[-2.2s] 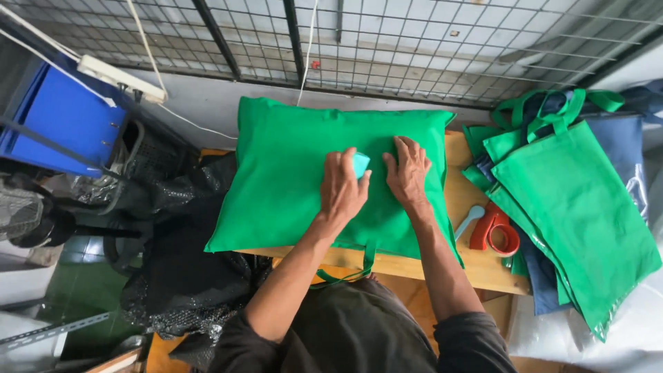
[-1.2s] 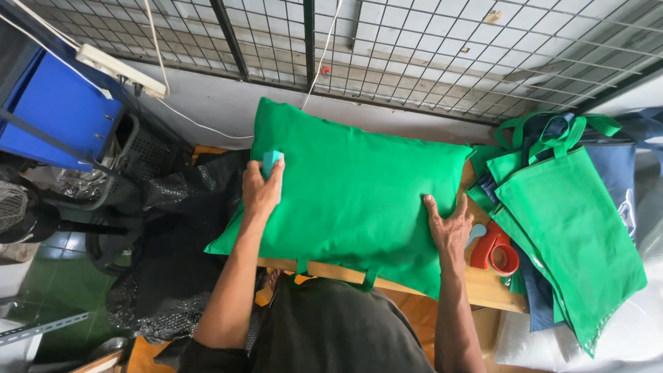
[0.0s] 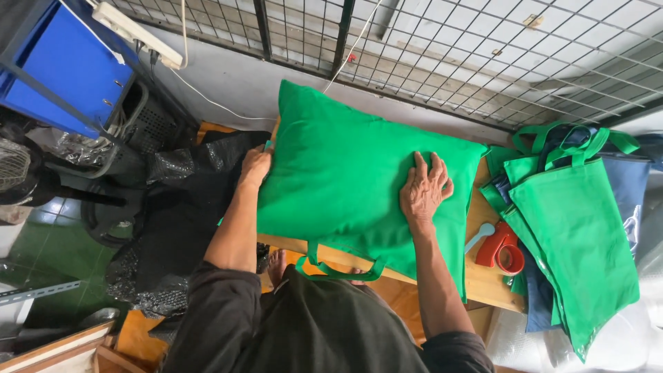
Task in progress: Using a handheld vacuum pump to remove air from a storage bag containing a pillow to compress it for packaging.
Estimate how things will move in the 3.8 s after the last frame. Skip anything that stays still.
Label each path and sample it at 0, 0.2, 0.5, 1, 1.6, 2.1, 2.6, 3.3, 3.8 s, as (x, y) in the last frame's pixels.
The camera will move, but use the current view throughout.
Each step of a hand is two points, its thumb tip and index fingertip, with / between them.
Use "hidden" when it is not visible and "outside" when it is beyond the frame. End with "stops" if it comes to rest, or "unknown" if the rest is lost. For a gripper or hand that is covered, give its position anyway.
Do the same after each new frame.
teal rectangular block: (267, 147) (264, 139) (406, 192) (251, 166) (330, 180) (274, 170) (281, 189) (319, 206) (362, 233)
left hand: (273, 144)/(271, 147) (264, 146)/(254, 132) (400, 205)/(408, 178) (254, 167)/(242, 161) (335, 191)/(329, 164) (280, 180)/(260, 159) (285, 200)/(273, 176) (324, 216)/(311, 195) (361, 244)/(356, 224)

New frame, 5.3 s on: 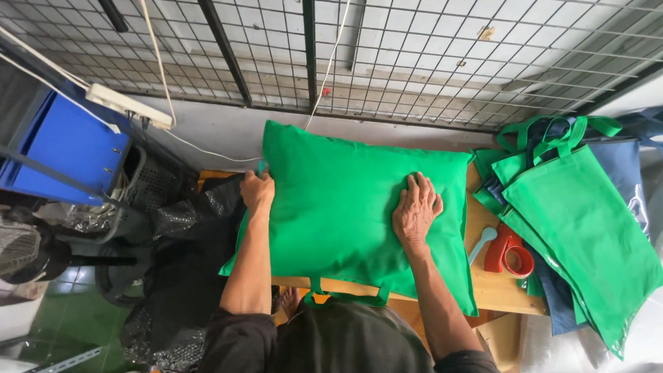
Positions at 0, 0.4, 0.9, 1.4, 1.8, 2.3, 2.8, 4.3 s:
teal rectangular block: (261, 169) (360, 148) (275, 144) (395, 154) (271, 135) (381, 148) (366, 123) hidden
left hand: (262, 172)/(255, 173) (363, 156)/(351, 138) (279, 148)/(264, 146) (398, 169)/(392, 149) (274, 141)/(261, 138) (382, 157)/(373, 147) (363, 130)/(356, 125) (403, 150)/(397, 147)

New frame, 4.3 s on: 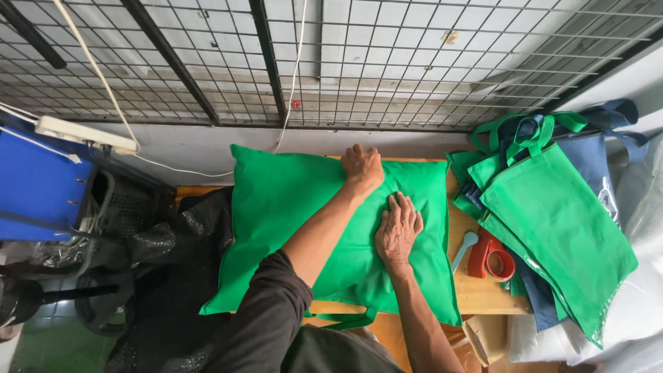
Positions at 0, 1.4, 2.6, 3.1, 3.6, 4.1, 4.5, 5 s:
green bag stuffed with a pillow: (337, 233) (337, 233) (352, 235) (348, 226) (349, 227) (342, 225) (327, 229) (327, 229)
teal rectangular block: hidden (240, 240) (226, 162) (214, 228) (215, 308) outside (271, 231) (428, 252)
left hand: (377, 162)/(371, 159) (252, 244)/(231, 223) (240, 225)/(239, 224) (236, 238)/(235, 231) (235, 227)/(233, 221) (231, 213)/(229, 208) (274, 226)/(270, 194) (290, 217)/(280, 192)
right hand: (385, 212)/(390, 198) (270, 243)/(263, 210) (240, 157)/(235, 156) (235, 242)/(232, 234) (248, 315)/(237, 302) outside/(221, 357) (280, 253)/(268, 229) (415, 264)/(444, 249)

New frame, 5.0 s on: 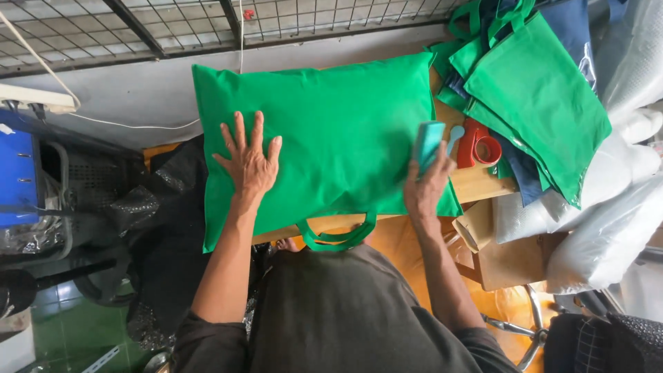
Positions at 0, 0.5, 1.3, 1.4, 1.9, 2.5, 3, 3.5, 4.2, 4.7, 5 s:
green bag stuffed with a pillow: (319, 145) (324, 144) (342, 127) (344, 122) (333, 125) (324, 127) (324, 125) (337, 126) stops
teal rectangular block: (428, 147) (436, 153) (458, 125) (460, 128) (393, 166) (492, 162) (492, 182) stops
light blue spoon-shaped tool: (454, 138) (454, 138) (454, 138) (454, 138) (454, 138) (454, 138) (454, 138) (409, 166) (327, 218) (333, 240) (339, 251)
left hand: (278, 141)/(260, 116) (266, 144)/(221, 125) (283, 128)/(229, 126) (277, 140)/(232, 135) (326, 217)/(313, 215) (317, 224)/(308, 224) (321, 227)/(315, 225) (327, 229)/(321, 221) (328, 241)/(320, 221) (335, 250)/(328, 227) (325, 241)/(325, 223)
right hand: (415, 165)/(443, 141) (425, 168)/(449, 157) (451, 138)/(468, 128) (452, 140)/(472, 127) (397, 183)/(413, 163) (490, 179)/(508, 173) (514, 188)/(510, 175) (441, 136)/(441, 135) (341, 219)/(321, 209) (341, 241)/(327, 233) (344, 251)/(335, 243)

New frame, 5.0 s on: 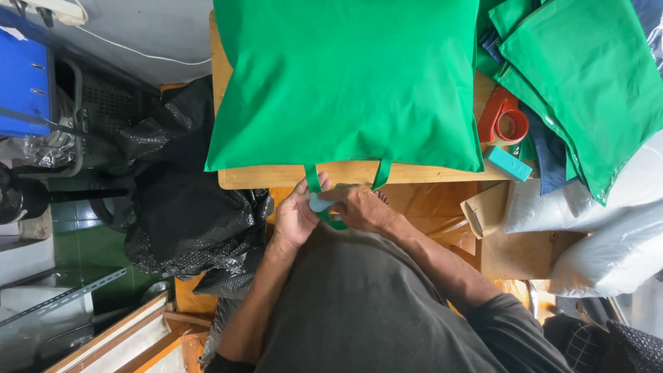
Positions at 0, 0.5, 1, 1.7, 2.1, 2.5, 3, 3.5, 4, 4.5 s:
green bag stuffed with a pillow: (347, 75) (347, 69) (353, 67) (356, 68) (357, 71) (357, 71) (360, 70) (359, 66) (353, 71) (356, 66)
light blue spoon-shaped tool: (322, 203) (321, 183) (320, 194) (329, 195) (329, 189) (332, 198) (359, 190) (353, 201) (352, 216) (355, 217)
left hand: (312, 193)/(316, 174) (306, 169)/(311, 161) (303, 159)/(308, 148) (296, 160)/(300, 152) (311, 160)/(311, 143) (300, 175)/(307, 169) (304, 183)/(305, 179) (327, 193)/(308, 191) (334, 221)/(321, 219) (337, 223)/(325, 219)
right hand: (329, 205)/(322, 196) (334, 188)/(322, 178) (327, 206)/(319, 184) (337, 201)/(329, 188) (329, 200)/(329, 181) (328, 213)/(331, 195) (360, 199)/(364, 187) (357, 207)/(362, 195) (357, 219)/(360, 208) (361, 222)/(362, 209)

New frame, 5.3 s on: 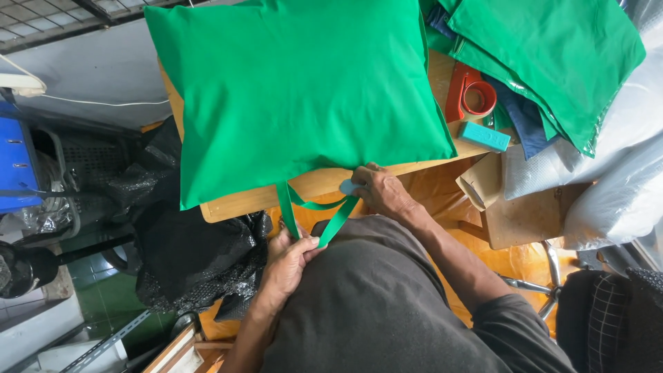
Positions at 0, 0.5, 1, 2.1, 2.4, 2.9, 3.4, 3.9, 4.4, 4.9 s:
light blue spoon-shaped tool: (350, 188) (381, 123) (376, 123) (336, 128) (289, 77) (327, 116) (350, 150) (334, 128) (325, 120) (313, 77)
left hand: (319, 238)/(307, 234) (292, 212)/(273, 188) (274, 106)/(291, 83) (283, 69)/(284, 74) (285, 74)/(287, 76) (279, 66)/(282, 71) (277, 61)/(282, 66) (286, 80)/(287, 84) (305, 112)/(304, 95) (270, 33)/(313, 62)
right hand: (354, 192)/(355, 181) (382, 129)/(385, 113) (377, 130)/(380, 113) (340, 135)/(336, 118) (293, 82)/(287, 62) (335, 125)/(328, 111) (356, 161)/(353, 144) (334, 135)/(337, 120) (325, 128)/(326, 109) (319, 88)/(315, 67)

